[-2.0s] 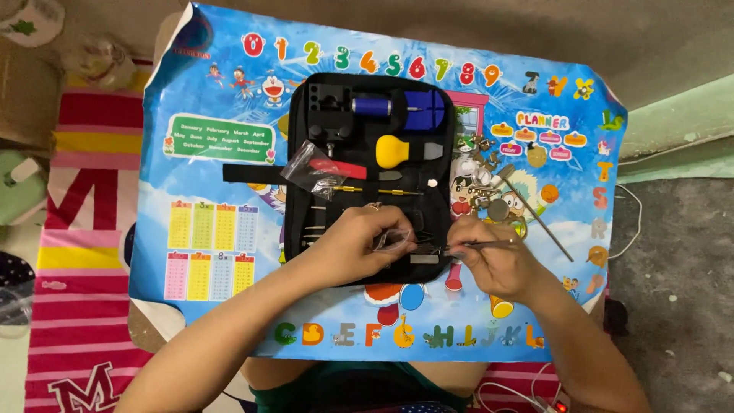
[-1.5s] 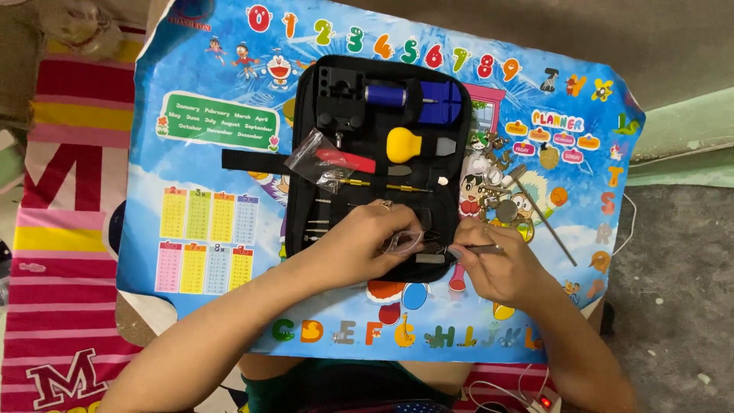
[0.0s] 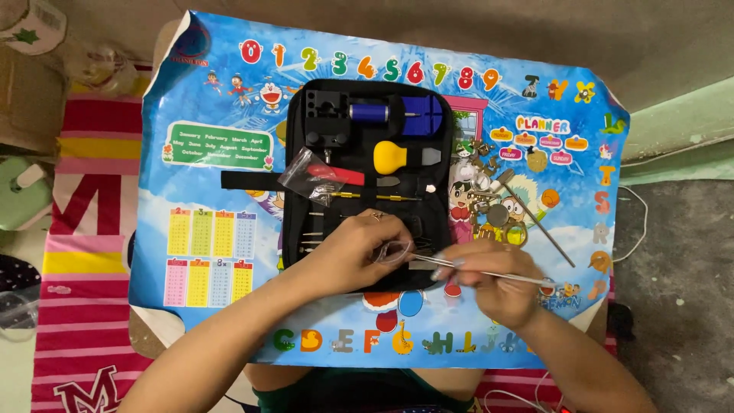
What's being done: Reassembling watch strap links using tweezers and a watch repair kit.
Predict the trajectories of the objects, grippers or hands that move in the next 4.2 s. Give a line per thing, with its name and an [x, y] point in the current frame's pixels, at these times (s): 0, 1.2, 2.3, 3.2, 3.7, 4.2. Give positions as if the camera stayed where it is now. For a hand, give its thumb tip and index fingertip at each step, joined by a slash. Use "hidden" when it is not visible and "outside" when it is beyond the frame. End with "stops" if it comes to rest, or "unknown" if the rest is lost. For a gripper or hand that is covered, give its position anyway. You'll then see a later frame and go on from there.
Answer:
metal tweezers: [482, 271] [482, 255] [490, 244] [484, 245] [491, 239] [473, 248]
right hand: [471, 277]/[459, 271] [462, 262]/[455, 257] [480, 247]/[470, 244] [460, 243]/[451, 248] [472, 242]/[464, 242] [448, 243]/[442, 252]

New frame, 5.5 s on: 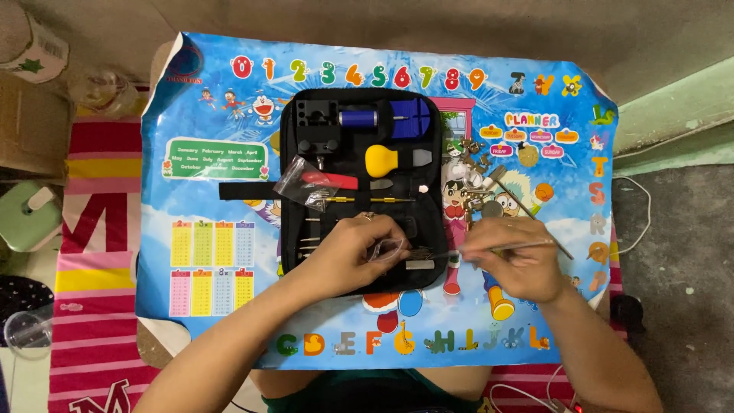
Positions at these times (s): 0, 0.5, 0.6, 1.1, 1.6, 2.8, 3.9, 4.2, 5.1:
metal tweezers: [491, 249] [475, 245] [471, 245] [465, 248] [485, 261] [476, 268] [483, 247] [463, 266] [462, 247]
right hand: [465, 249]/[460, 258] [448, 239]/[444, 252] [444, 238]/[442, 251] [442, 238]/[438, 250] [465, 263]/[460, 264] [448, 266]/[446, 261] [465, 248]/[457, 249] [442, 271]/[437, 266] [440, 245]/[437, 254]

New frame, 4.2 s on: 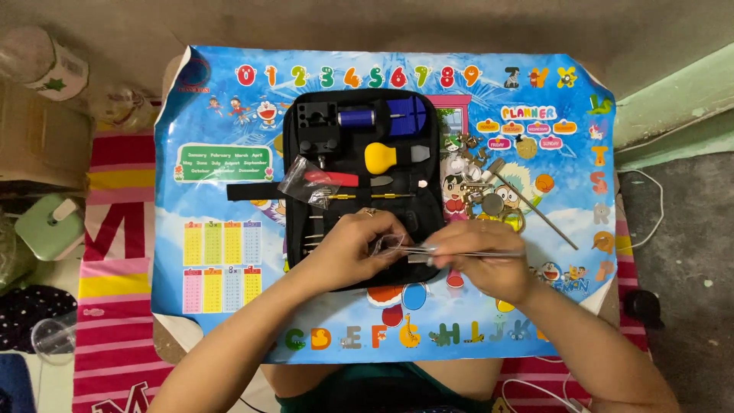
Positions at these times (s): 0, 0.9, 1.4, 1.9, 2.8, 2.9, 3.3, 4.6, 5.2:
metal tweezers: [459, 252] [459, 236] [479, 233] [482, 222] [461, 235] stops
small clear plastic bag: [388, 244] [376, 238] [383, 245] [381, 244] [378, 236] stops
right hand: [438, 258]/[433, 254] [437, 235]/[435, 243] [462, 236]/[455, 242] [465, 226]/[459, 230] [438, 234]/[433, 240] [437, 234]/[433, 241] [443, 232]/[434, 241] [439, 236]/[435, 247] [435, 237]/[428, 245]

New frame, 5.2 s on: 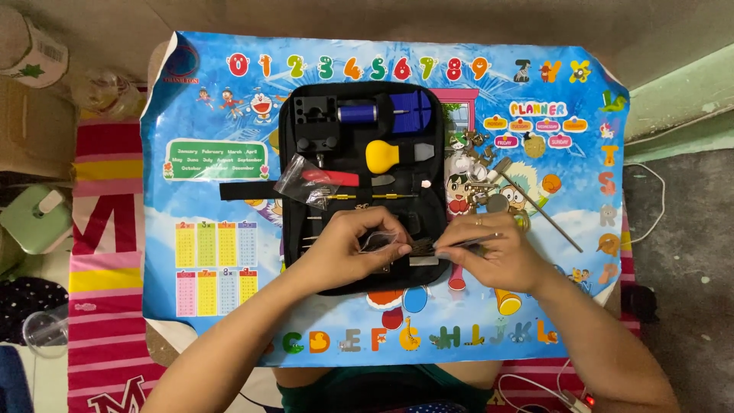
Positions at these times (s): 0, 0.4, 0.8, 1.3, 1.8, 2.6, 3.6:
metal tweezers: [466, 243] [467, 241] [471, 240] [482, 241] [476, 252] [468, 250] [481, 243]
right hand: [442, 244]/[434, 253] [444, 243]/[436, 251] [447, 240]/[439, 246] [463, 244]/[455, 247] [446, 249]/[443, 254] [447, 245]/[442, 254] [455, 248]/[452, 248]

